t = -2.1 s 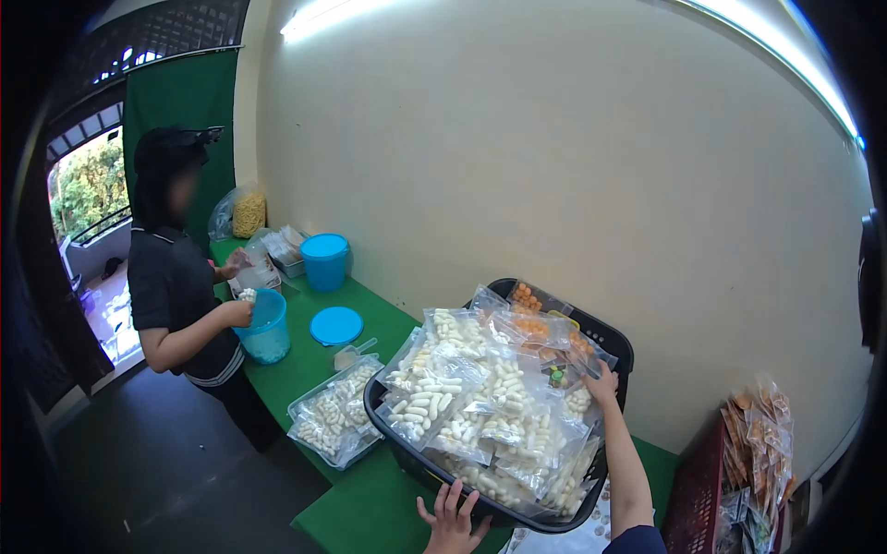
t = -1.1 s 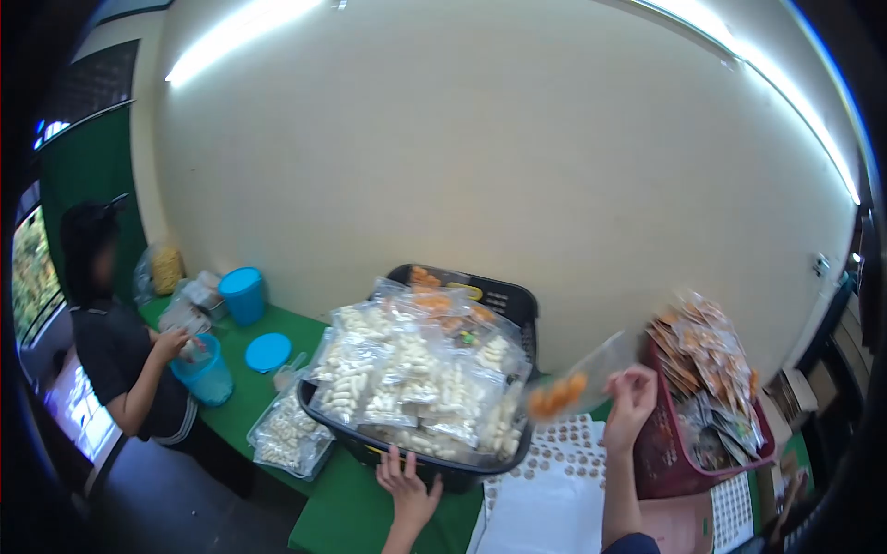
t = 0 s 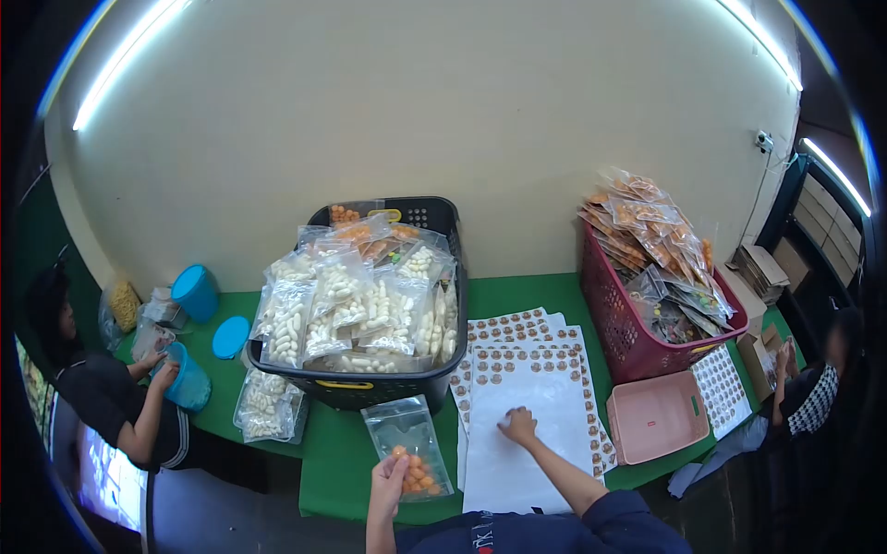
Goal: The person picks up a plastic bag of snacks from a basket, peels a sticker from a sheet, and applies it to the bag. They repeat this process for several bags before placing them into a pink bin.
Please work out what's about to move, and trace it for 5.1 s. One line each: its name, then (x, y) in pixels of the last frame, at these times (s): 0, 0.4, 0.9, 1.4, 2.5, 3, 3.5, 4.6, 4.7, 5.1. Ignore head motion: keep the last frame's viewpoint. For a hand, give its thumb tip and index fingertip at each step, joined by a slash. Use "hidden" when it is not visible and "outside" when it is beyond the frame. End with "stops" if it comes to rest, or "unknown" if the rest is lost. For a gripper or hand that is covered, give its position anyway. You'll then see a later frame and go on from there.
clear zip bag of orange snacks: (407, 449) (343, 485) (333, 489) (385, 461) (666, 443) (655, 455) (648, 463) (639, 457) (643, 454) (645, 449)
small round brown sticker: hidden hidden hidden (493, 385) (671, 447) (657, 455) (647, 466) (639, 459) (644, 456) (644, 449)
left hand: (403, 457)/(415, 461) (341, 492)/(354, 493) (334, 496)/(346, 497) (387, 471)/(394, 469) (658, 449)/(655, 445) (648, 463)/(642, 456) (643, 470)/(639, 469) (634, 467)/(628, 460) (639, 464)/(633, 458) (641, 454)/(639, 453)
right hand: (498, 426)/(510, 414) (499, 380)/(502, 376) (498, 378)/(501, 370) (491, 385)/(491, 385) (678, 444)/(684, 436) (680, 445)/(687, 432) (654, 466)/(652, 460) (649, 462)/(645, 457) (650, 463)/(647, 457) (648, 455)/(646, 451)

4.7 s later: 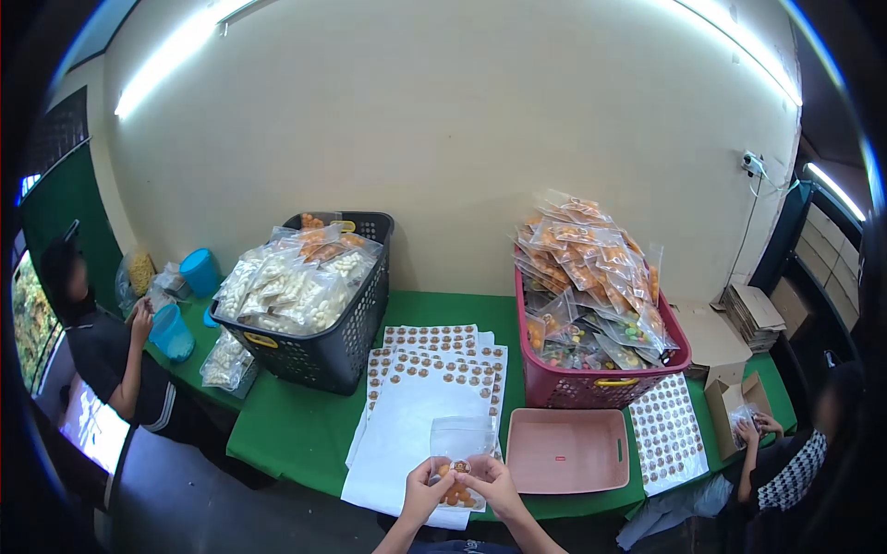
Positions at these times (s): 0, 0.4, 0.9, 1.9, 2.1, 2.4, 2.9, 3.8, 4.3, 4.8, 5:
clear zip bag of orange snacks: (460, 464) (465, 460) (469, 456) (482, 472) (481, 475) (479, 472) (480, 466) (352, 425) (291, 424) (260, 405) (269, 405)
small round brown sticker: (460, 467) (464, 460) (470, 465) (482, 474) (482, 476) (476, 476) (483, 467) (351, 427) (290, 432) (260, 415) (270, 413)
left hand: (452, 472)/(451, 465) (456, 462)/(457, 461) (456, 455)/(457, 455) (472, 472)/(476, 473) (475, 475)/(477, 478) (471, 480)/(471, 475) (475, 467)/(474, 467) (345, 407)/(347, 404) (288, 415)/(290, 414) (249, 395)/(258, 399) (258, 392)/(266, 395)
right hand: (461, 474)/(464, 468) (467, 467)/(468, 464) (467, 454)/(465, 456) (482, 480)/(485, 474) (482, 487)/(484, 480) (480, 482)/(481, 477) (492, 465)/(487, 461) (354, 407)/(356, 405) (290, 410)/(288, 408) (263, 394)/(264, 395) (275, 392)/(276, 392)

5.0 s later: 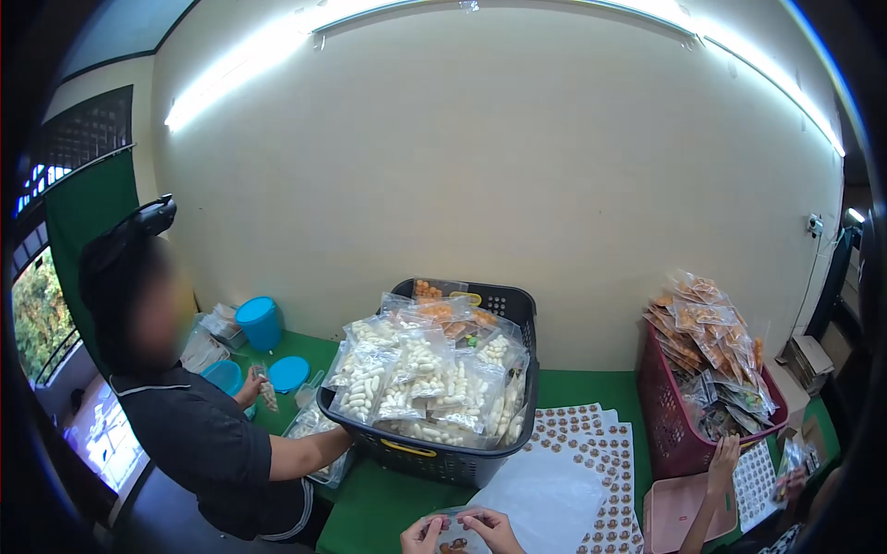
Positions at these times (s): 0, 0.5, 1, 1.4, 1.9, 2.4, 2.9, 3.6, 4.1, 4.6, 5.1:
clear zip bag of orange snacks: (455, 535) (452, 531) (498, 511) (605, 528) (678, 516) (697, 514) (711, 508) (679, 504) (655, 512) (621, 508) (607, 505)
small round brown sticker: (459, 544) (454, 538) hidden hidden hidden hidden hidden (678, 504) (654, 511) (621, 505) (607, 505)
left hand: (438, 522)/(445, 522) (427, 512)/(437, 511) (503, 523)/(483, 496) (612, 514)/(611, 515) (680, 500)/(679, 502) (699, 498)/(700, 505) (696, 533)/(683, 489) (665, 526)/(659, 519) (642, 519)/(635, 536) (612, 533)/(609, 548) (599, 535)/(600, 549)
right hand: (465, 521)/(461, 518) (471, 511)/(459, 509) (507, 511)/(498, 499) (617, 518)/(617, 509) (690, 514)/(690, 512) (711, 506)/(710, 507) (722, 497)/(716, 496) (699, 530)/(690, 538) (649, 534)/(645, 545) (640, 520)/(634, 534) (620, 527)/(616, 540)

